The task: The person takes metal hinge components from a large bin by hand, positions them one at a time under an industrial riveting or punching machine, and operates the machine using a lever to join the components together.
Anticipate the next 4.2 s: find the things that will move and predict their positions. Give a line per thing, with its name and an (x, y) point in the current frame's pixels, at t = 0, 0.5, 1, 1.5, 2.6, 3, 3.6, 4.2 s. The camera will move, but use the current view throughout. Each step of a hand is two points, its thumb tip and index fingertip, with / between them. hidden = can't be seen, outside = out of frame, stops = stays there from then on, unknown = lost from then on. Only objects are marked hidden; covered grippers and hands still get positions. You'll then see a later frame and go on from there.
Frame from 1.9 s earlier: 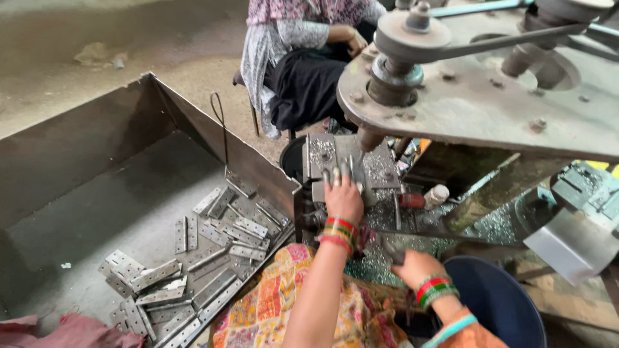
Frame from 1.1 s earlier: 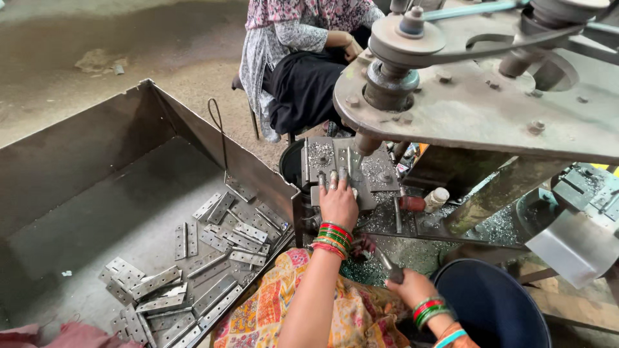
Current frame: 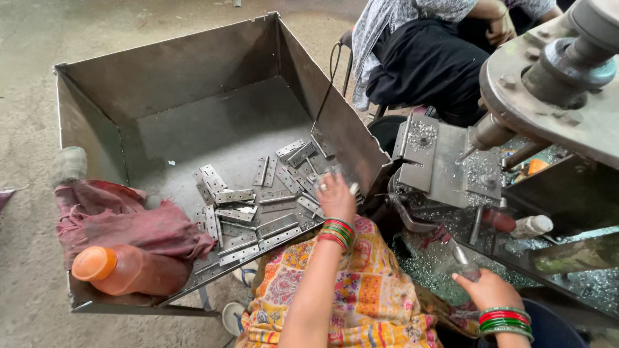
machine lever handle: (465, 264) (468, 261) (460, 267) (462, 264) (462, 261) (459, 267) (462, 263) (453, 277)
steel hinge: (309, 186) (324, 186) (317, 185) (380, 165) (444, 169) (445, 160) (446, 154) (450, 144)
left hand: (342, 189)/(336, 174) (322, 190)/(321, 188) (326, 190)/(321, 186) (374, 188)/(391, 170) (447, 186)/(442, 176) (447, 183)/(442, 176) (443, 177)/(439, 173) (448, 172)/(444, 171)
right hand: (454, 276)/(471, 285) (459, 272)/(474, 277) (452, 279)/(468, 284) (453, 278)/(470, 283) (456, 272)/(471, 275) (450, 281)/(460, 280) (451, 278)/(466, 281) (444, 290)/(455, 294)

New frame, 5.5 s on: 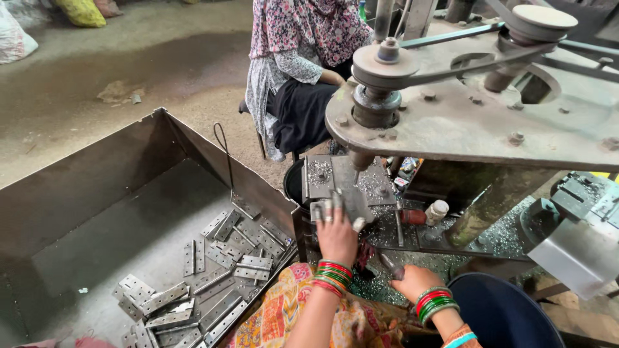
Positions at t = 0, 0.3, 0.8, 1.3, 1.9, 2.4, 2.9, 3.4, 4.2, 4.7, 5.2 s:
machine lever handle: (392, 267) (392, 266) (391, 268) (390, 274) (392, 287) (401, 265) (409, 267) (391, 276) (391, 269) stops
steel hinge: (348, 203) (347, 192) (345, 182) (342, 173) (339, 173) (339, 166) stops
steel hinge: (222, 254) (222, 254) (222, 254) (222, 254) (222, 254) (222, 254) (211, 242) (277, 237) (344, 190) stops
left hand: (349, 225)/(336, 207) (353, 210)/(343, 195) (347, 200)/(345, 195) (344, 197)/(342, 190) (345, 202)/(342, 197) (228, 251)/(220, 239) (222, 244)/(199, 227) (272, 257)/(278, 238) (349, 210)/(345, 205) (349, 214)/(344, 209) (350, 205)/(344, 198)
right hand: (390, 282)/(404, 278) (391, 283)/(403, 281) (390, 287)/(402, 283) (386, 290)/(400, 288) (388, 291)/(404, 292) (398, 280)/(410, 280) (405, 283)/(418, 284) (388, 290)/(402, 289) (388, 286)/(400, 284) (386, 282)/(401, 279) (389, 278)/(402, 276)

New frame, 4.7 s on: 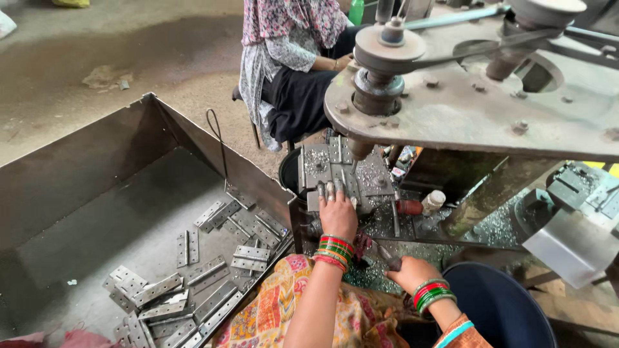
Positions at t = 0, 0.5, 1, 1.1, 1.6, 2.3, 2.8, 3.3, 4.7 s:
machine lever handle: (389, 258) (391, 258) (391, 253) (391, 255) (390, 271) (393, 259) (392, 263) (392, 273) (389, 276)
steel hinge: (343, 182) (345, 178) (344, 170) (342, 164) (343, 159) (360, 208) (343, 190) (347, 180) (339, 160)
left hand: (350, 204)/(344, 199) (351, 195)/(345, 188) (346, 189)/(344, 184) (345, 184)/(342, 184) (346, 182)/(344, 183) (361, 225)/(359, 213) (348, 208)/(338, 187) (352, 202)/(346, 193) (344, 193)/(343, 191)
right hand: (386, 272)/(400, 269) (389, 268)/(401, 266) (390, 269)/(404, 264) (389, 275)/(404, 272) (386, 285)/(401, 283) (390, 273)/(405, 271) (391, 276)/(405, 273) (388, 285)/(403, 284) (387, 290)/(397, 288)

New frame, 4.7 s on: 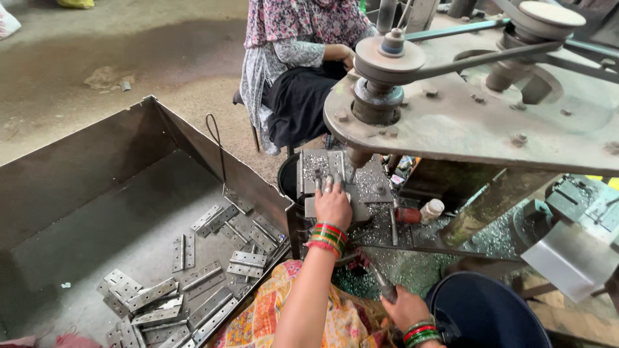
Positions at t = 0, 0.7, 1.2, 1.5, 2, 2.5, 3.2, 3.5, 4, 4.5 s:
machine lever handle: (385, 286) (396, 271) (401, 274) (399, 272) (394, 274) (394, 270) (392, 273) (391, 272) (392, 282) (387, 287)
steel hinge: (247, 264) (247, 264) (250, 261) (252, 267) (257, 259) (251, 257) (357, 206) (353, 196) (353, 195) (350, 190)
left hand: (345, 201)/(344, 198) (280, 238)/(274, 224) (235, 273)/(247, 257) (237, 275)/(242, 261) (247, 263)/(248, 252) (248, 268)/(248, 259) (359, 233)/(351, 216) (358, 219)/(349, 205) (359, 217)/(350, 206) (357, 212)/(346, 199)
right hand: (382, 300)/(393, 299) (391, 286)/(406, 288) (396, 289)/(410, 290) (394, 286)/(407, 285) (390, 289)/(402, 286) (391, 284)/(404, 281) (389, 289)/(403, 285) (388, 287)/(401, 285) (386, 296)/(403, 293) (384, 304)/(398, 301)

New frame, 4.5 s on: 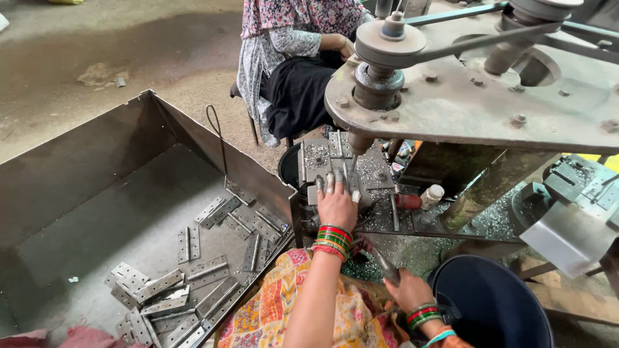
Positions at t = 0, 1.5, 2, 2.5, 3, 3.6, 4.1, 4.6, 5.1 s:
machine lever handle: (388, 269) (389, 273) (393, 254) (393, 259) (392, 262) (387, 261) (390, 255) stops
steel hinge: (346, 176) (345, 157) (363, 203) (350, 186) (348, 177) (344, 174) stops
left hand: (354, 197)/(343, 186) (348, 182)/(345, 182) (358, 218)/(355, 205) (355, 201)/(352, 182) (353, 195)/(345, 186) (350, 198)/(345, 195) (347, 193)/(344, 188) (348, 197)/(345, 194) (353, 192)/(345, 188)
right hand: (385, 285)/(399, 282) (386, 279)/(399, 279) (393, 271)/(406, 269) (391, 272)/(405, 270) (387, 276)/(402, 274) (386, 277)/(397, 273) (388, 266)/(400, 262) (387, 265)/(397, 261) (392, 267)/(400, 263)

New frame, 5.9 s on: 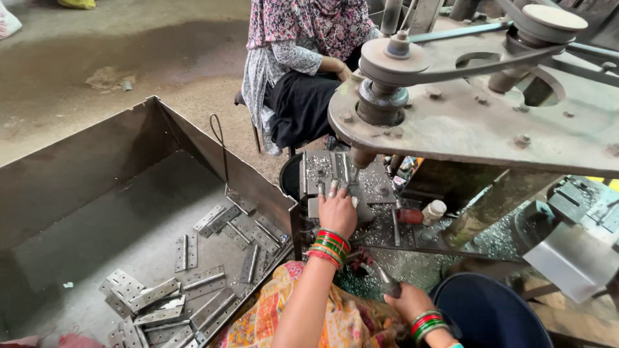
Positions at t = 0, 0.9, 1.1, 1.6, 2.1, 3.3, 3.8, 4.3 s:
machine lever handle: (388, 282) (403, 266) (403, 265) (398, 276) (396, 276) (394, 286) (396, 282) (397, 279)
steel hinge: (212, 308) (192, 315) (204, 308) (337, 206) (356, 197) (358, 192) (358, 184) (356, 179)
left hand: (350, 202)/(348, 204) (208, 309)/(202, 290) (217, 308)/(219, 293) (341, 214)/(333, 197) (360, 214)/(352, 203) (357, 216)/(352, 207) (359, 210)/(353, 204) (354, 203)/(352, 202)
right hand: (388, 299)/(398, 295) (401, 283)/(413, 282) (399, 281)/(414, 283) (395, 290)/(408, 288) (393, 292)/(408, 292) (390, 298)/(401, 296) (390, 297)/(401, 297) (392, 294)/(402, 292)

